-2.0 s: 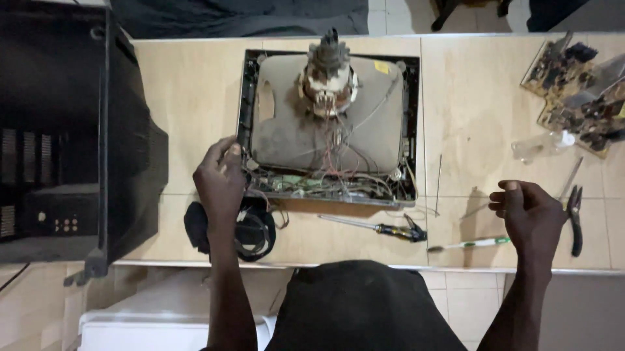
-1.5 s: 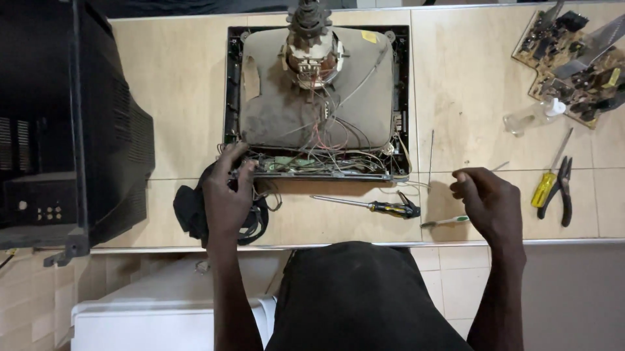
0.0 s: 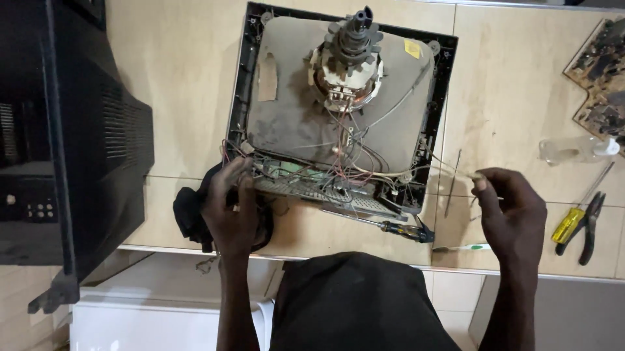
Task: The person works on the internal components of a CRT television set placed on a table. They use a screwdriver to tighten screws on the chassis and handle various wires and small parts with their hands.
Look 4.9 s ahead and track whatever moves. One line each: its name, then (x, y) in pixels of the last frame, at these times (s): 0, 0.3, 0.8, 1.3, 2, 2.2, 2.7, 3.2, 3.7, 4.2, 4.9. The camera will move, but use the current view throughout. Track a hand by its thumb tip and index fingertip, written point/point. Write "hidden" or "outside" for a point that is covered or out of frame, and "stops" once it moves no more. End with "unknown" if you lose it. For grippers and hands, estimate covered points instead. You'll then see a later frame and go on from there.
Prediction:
open CRT television chassis: (340, 109) (339, 116) (340, 115) (334, 119) (320, 114) (324, 114) (325, 111) (353, 128) (340, 124) (336, 126) (333, 129)
black-handled screwdriver: (389, 227) (389, 227) (389, 227) (389, 227) (389, 227) (389, 227) (389, 227) (392, 224) (399, 230) (538, 271) (473, 202)
looped beige wire: (435, 169) (419, 204) stops
left hand: (245, 177)/(240, 160) (227, 185)/(232, 164) (216, 169)/(236, 140) (194, 185)/(208, 175) (199, 160)/(218, 151) (196, 152)/(199, 137) (212, 159)/(216, 147) (301, 170)/(295, 132) (304, 136)/(286, 113) stops
right hand: (479, 180)/(478, 176) (472, 212)/(486, 187) (478, 208)/(489, 189) (476, 210)/(484, 196) (473, 204)/(480, 191) (469, 200)/(475, 188) (468, 218)/(467, 214) (405, 244)/(409, 223) (415, 244)/(409, 229) (552, 273)/(572, 245) (468, 202)/(492, 186)

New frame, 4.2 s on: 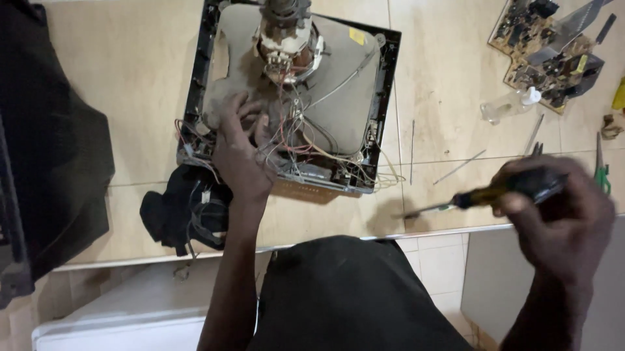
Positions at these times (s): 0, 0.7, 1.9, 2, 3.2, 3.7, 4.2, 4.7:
open CRT television chassis: (291, 96) (289, 100) (292, 99) (291, 98) (282, 87) (286, 89) (294, 96) (294, 92)
black-handled screwdriver: (488, 195) (423, 143) (403, 141) (395, 137) (392, 157) (385, 157) (373, 154) (378, 148)
left hand: (259, 113)/(243, 94) (260, 113)/(244, 95) (265, 114)/(248, 97) (264, 113)/(249, 97) (381, 176)/(392, 151) (369, 172)/(391, 155) (363, 160)/(391, 142) (370, 153)/(376, 155)
right hand: (499, 192)/(512, 167) (418, 143)/(436, 126) (408, 155)/(402, 138) (383, 160)/(407, 125) (377, 186)/(399, 140) (381, 174)/(406, 164) (384, 171)/(380, 151) (378, 171)/(401, 168)

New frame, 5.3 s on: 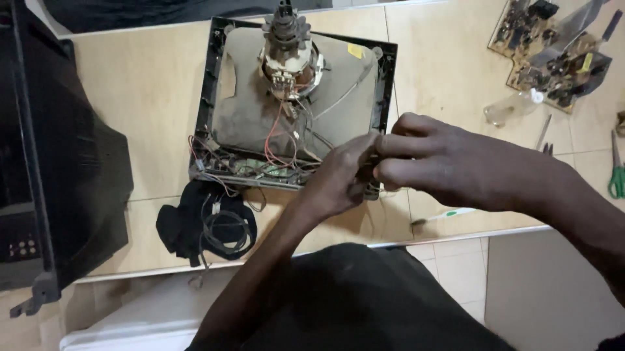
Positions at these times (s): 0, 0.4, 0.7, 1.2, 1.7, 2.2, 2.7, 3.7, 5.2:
black-handled screwdriver: (376, 156) (391, 144) (395, 135) (395, 154) (387, 155) (385, 155) (402, 144) (395, 144) (397, 152)
left hand: (377, 173)/(389, 147) (392, 154)/(379, 143) (370, 159)/(379, 128) (367, 172)/(379, 154) (407, 158)/(377, 153) (385, 172)/(386, 150) (395, 149)/(379, 151) (397, 158)/(370, 152) (397, 169)/(404, 164)
right hand: (427, 155)/(399, 182) (378, 160)/(408, 133) (407, 148)/(399, 124) (412, 174)/(385, 158) (399, 156)/(395, 140) (415, 169)/(387, 169) (384, 147)/(409, 135) (383, 158)/(401, 134) (422, 170)/(389, 151)

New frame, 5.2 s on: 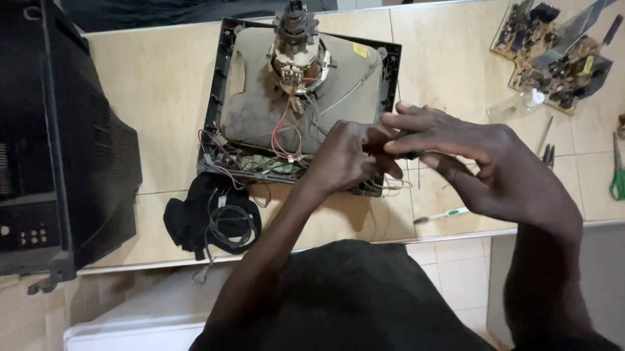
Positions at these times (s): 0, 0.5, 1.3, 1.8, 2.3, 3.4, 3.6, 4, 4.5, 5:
black-handled screwdriver: (395, 148) (401, 143) (400, 136) (398, 147) (401, 142) (422, 150) (405, 146) (411, 148) (394, 143) (387, 149)
left hand: (396, 167)/(403, 161) (410, 136)/(377, 143) (404, 154)/(372, 139) (398, 167)/(402, 138) (370, 155)/(404, 130) (400, 162)/(398, 147) (400, 159)/(404, 122) (421, 164)/(391, 150) (408, 162)/(392, 142) (373, 164)/(396, 137)
right hand: (419, 163)/(387, 145) (381, 155)/(420, 124) (384, 145)/(396, 115) (417, 157)/(386, 140) (402, 154)/(408, 94) (392, 155)/(420, 113) (393, 160)/(424, 95) (394, 162)/(409, 129) (409, 172)/(387, 146) (403, 158)/(382, 130)

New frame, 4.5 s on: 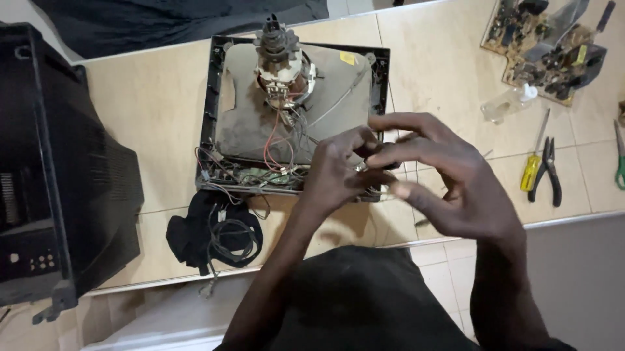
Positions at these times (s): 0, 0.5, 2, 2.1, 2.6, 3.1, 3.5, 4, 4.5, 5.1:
black-handled screwdriver: (379, 156) (373, 162) (390, 160) (385, 159) (306, 159) (291, 152) (286, 163) (321, 175) (349, 181) (321, 201)
looped beige wire: (386, 190) (386, 190) (386, 190) (386, 190) (371, 180) (382, 182) (387, 190) stops
left hand: (396, 172)/(379, 153) (364, 175)/(384, 147) (395, 179)/(379, 154) (389, 178)/(375, 154) (348, 165)/(322, 144) (322, 167)/(303, 142) (314, 176)/(299, 158) (353, 184)/(335, 164) (379, 188)/(358, 171) (347, 203)/(329, 192)
right hand: (390, 187)/(369, 161) (384, 174)/(363, 146) (416, 164)/(437, 124) (420, 147)/(430, 130) (373, 172)/(371, 163) (386, 173)/(382, 169) (471, 143)/(470, 139) (470, 145)/(469, 135) (448, 140)/(447, 134) (447, 114)/(444, 122)

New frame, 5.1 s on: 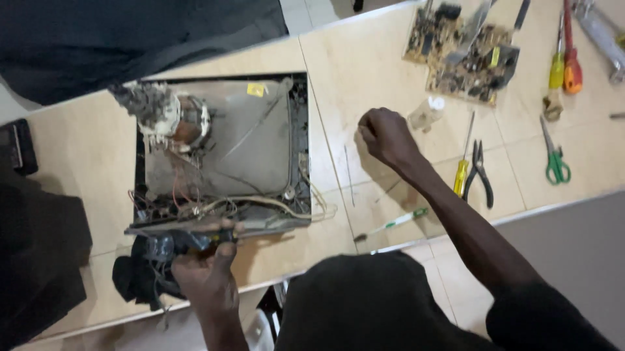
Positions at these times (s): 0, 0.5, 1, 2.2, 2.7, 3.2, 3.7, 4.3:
black-handled screwdriver: (205, 240) (217, 238) (224, 235) (260, 212) (261, 212) (237, 223) (235, 218) (246, 213)
black-handled pliers: (478, 173) (478, 173) (478, 173) (529, 153) stops
thin metal rod: (388, 190) (388, 190) (388, 190) (388, 190) (385, 199) (352, 173) (375, 190) (443, 160)
thin metal rod: (349, 175) (349, 175) (349, 175) (349, 175) (349, 175) (345, 168) (383, 180) (438, 160)
left hand: (230, 240)/(220, 228) (241, 238)/(221, 227) (248, 233)/(233, 224) (279, 221)/(268, 205) (283, 221)/(273, 204) (258, 228)/(248, 212) (258, 223)/(247, 209) (268, 220)/(260, 206)
right hand: (364, 127)/(364, 135) (460, 39)/(446, 38) (549, 65)/(530, 65) (524, 169)/(527, 160) (392, 191)/(394, 184) (350, 188)/(360, 179) (391, 192)/(395, 171) (442, 176)/(443, 179)

